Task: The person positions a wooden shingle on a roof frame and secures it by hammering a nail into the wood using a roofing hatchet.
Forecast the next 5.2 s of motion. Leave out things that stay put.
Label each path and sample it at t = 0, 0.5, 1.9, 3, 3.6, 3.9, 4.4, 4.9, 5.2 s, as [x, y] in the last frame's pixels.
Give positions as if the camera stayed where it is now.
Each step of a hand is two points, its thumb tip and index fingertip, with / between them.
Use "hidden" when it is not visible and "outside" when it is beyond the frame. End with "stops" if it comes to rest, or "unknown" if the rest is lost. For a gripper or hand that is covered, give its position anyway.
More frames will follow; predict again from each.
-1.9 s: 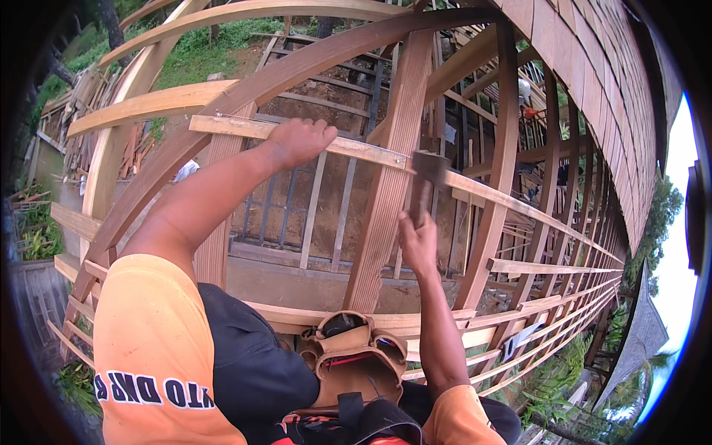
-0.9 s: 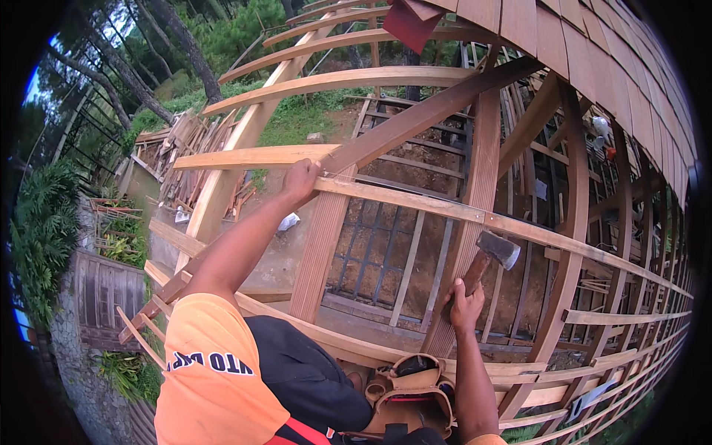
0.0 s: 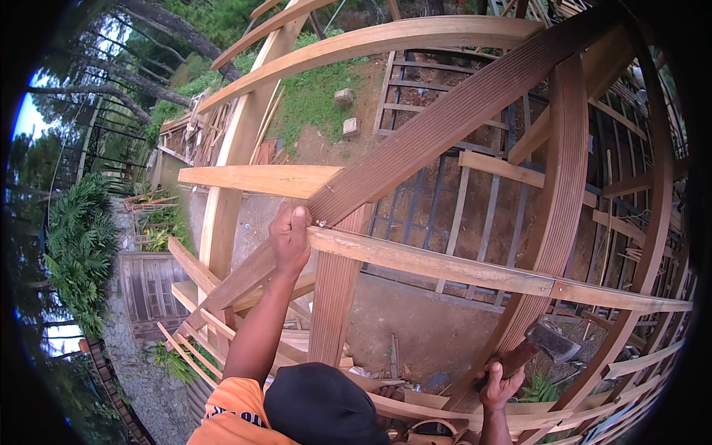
roofing hatchet with wooden handle: [534, 348] [536, 343] [527, 318] [522, 329] [525, 311] [520, 304] [519, 296] [518, 298] [529, 302]
thin light wooden batten: [425, 263] [431, 250] [437, 213] [427, 241] [423, 214] [437, 231] stops
left hand: [300, 208]/[306, 222] [307, 195]/[312, 215] [326, 192]/[320, 199] [303, 193]/[304, 196] [313, 189]/[305, 194] [388, 401]/[399, 368] [386, 443]/[410, 433] outside/[443, 443] outside
right hand: [496, 362]/[501, 356] [497, 358]/[503, 353] [496, 340]/[497, 339] [486, 351]/[495, 342] [488, 341]/[498, 332] [487, 336]/[500, 322] [485, 327]/[499, 312] [488, 328]/[495, 318] [499, 328]/[501, 322]

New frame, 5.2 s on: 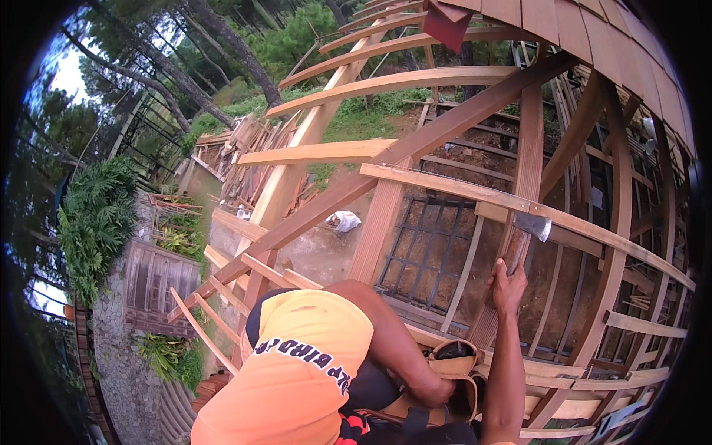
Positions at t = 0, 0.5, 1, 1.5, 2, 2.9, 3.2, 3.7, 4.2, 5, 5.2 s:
roofing hatchet with wooden handle: [523, 238] [522, 240] [526, 240] [523, 242] [404, 166] [495, 218] [527, 237] [526, 255] [525, 249] [403, 172] [404, 135]
thin light wooden batten: [445, 185] [445, 185] [445, 185] [445, 185] [445, 185] [445, 186] [445, 201] [446, 208] [446, 208] [472, 189] [461, 188]
left hand: [450, 418]/[465, 413] [425, 408]/[432, 408] [382, 167]/[384, 168] [391, 172]/[390, 171] [398, 174]/[396, 172] [366, 156]/[367, 157] [370, 172]/[371, 166] [366, 164]/[365, 174] [369, 165]/[369, 176] [391, 158]/[393, 167] [388, 161]/[390, 168]
right hand: [503, 259]/[504, 261] [502, 260]/[502, 263] [505, 263]/[504, 266] [497, 266]/[505, 261] [419, 204]/[420, 169] [486, 249]/[493, 233] [501, 259]/[506, 260] [499, 271]/[510, 267] [499, 266]/[507, 265] [422, 197]/[420, 170] [403, 178]/[409, 146]

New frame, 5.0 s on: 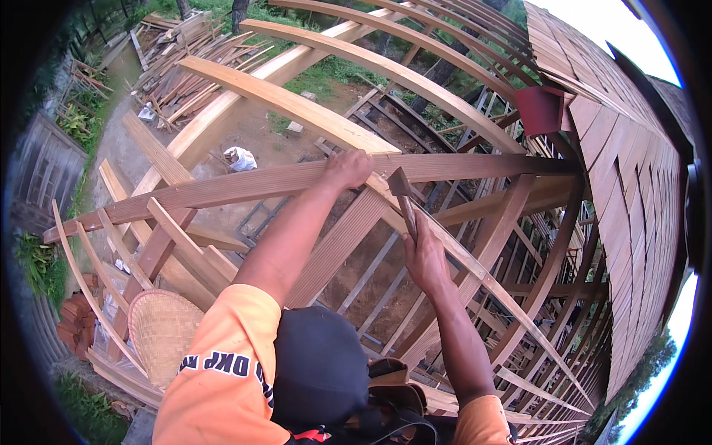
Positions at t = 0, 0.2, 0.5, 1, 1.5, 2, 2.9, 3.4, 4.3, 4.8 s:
roofing hatchet with wooden handle: [403, 198] [453, 184] [404, 200] [404, 200] [405, 202] [400, 202] [462, 218] [424, 205] [561, 335] [386, 247]
thin light wooden batten: [428, 225] [418, 219] [431, 227] [430, 223] [431, 226] [429, 226] [425, 217] [419, 212] [427, 220] [428, 223]
right hand: [412, 235]/[422, 207] [428, 226]/[450, 197] [407, 234]/[421, 211] [406, 234]/[421, 210] [409, 234]/[421, 221] [399, 233]/[413, 222] [433, 250]/[455, 227] [420, 239]/[434, 226] [482, 275]/[509, 238] [394, 264]/[408, 233]

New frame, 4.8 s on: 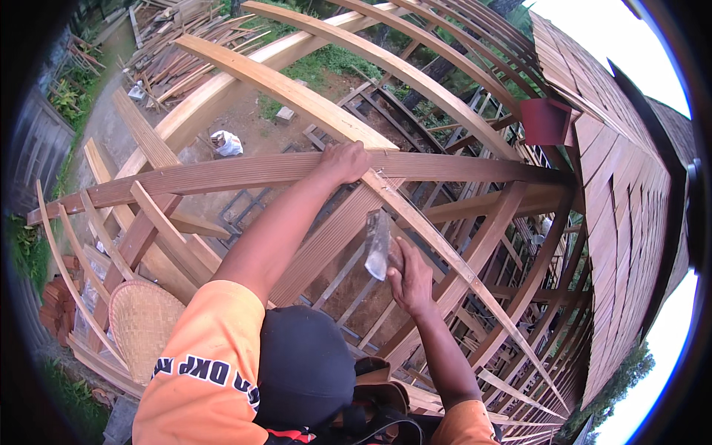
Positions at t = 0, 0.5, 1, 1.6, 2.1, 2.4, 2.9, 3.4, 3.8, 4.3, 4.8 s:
roofing hatchet with wooden handle: [380, 247] [361, 241] [399, 200] [424, 196] [424, 210] [403, 205] [380, 212] [454, 296] [452, 290] [448, 286] [454, 290]
thin light wooden batten: [421, 224] [416, 222] [422, 226] [429, 232] [433, 237] [425, 229] [406, 222] [407, 218] [425, 228] stops
left hand: [364, 152]/[355, 152] [363, 156]/[354, 154] [364, 151]/[354, 151] [362, 153]/[354, 155] [362, 153]/[353, 154] [364, 154]/[355, 153] [355, 152]/[347, 148] [359, 144]/[344, 144] [361, 409]/[357, 403] [325, 420]/[323, 418] [339, 419]/[337, 416]
right hand: [388, 265]/[404, 234] [388, 257]/[390, 231] [405, 236]/[412, 227] [405, 233]/[406, 221] [414, 240]/[404, 235] [406, 229]/[411, 224] [380, 244]/[385, 247] [428, 304]/[427, 303] stops

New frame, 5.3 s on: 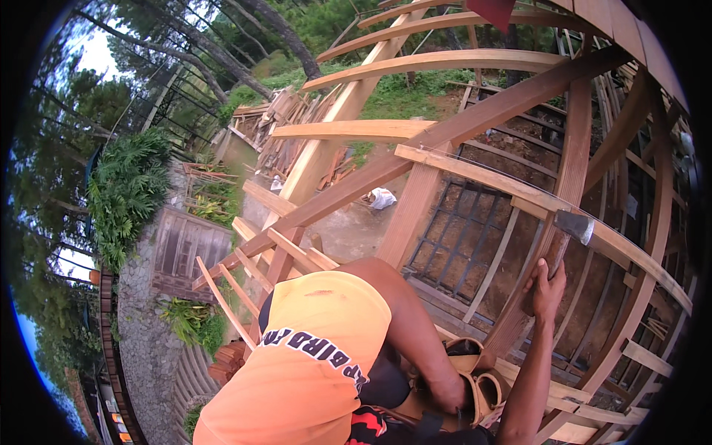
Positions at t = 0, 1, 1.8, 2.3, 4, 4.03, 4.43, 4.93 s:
roofing hatchet with wooden handle: [565, 238] [567, 243] [562, 243] [437, 145] [479, 99] [490, 109] [447, 107] [442, 113]
left hand: [436, 409]/[440, 408] [409, 161]/[407, 164] [431, 154]/[428, 150] [435, 158]/[433, 157] [422, 129]/[413, 136] stops
right hand: [544, 258]/[543, 260] [544, 264]/[544, 268] [537, 263]/[540, 264] [447, 185]/[454, 163] [430, 156]/[449, 127] [432, 157]/[453, 125] [434, 161]/[450, 137] [433, 163]/[446, 149]

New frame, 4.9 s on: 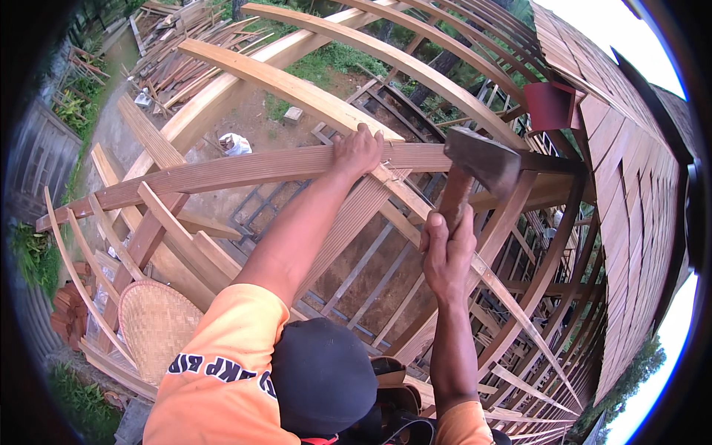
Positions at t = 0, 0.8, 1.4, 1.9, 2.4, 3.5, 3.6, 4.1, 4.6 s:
roofing hatchet with wooden handle: [472, 174] [530, 267] [417, 190] [415, 190] [509, 266] [390, 256] [364, 277] [390, 207] [469, 182]
right hand: [439, 216]/[448, 201] [458, 245]/[474, 223] [418, 230]/[428, 219] [423, 239]/[433, 226] [444, 247]/[464, 228] [405, 273]/[417, 250] [393, 276]/[396, 259] [414, 224]/[429, 210] [458, 198]/[457, 189]

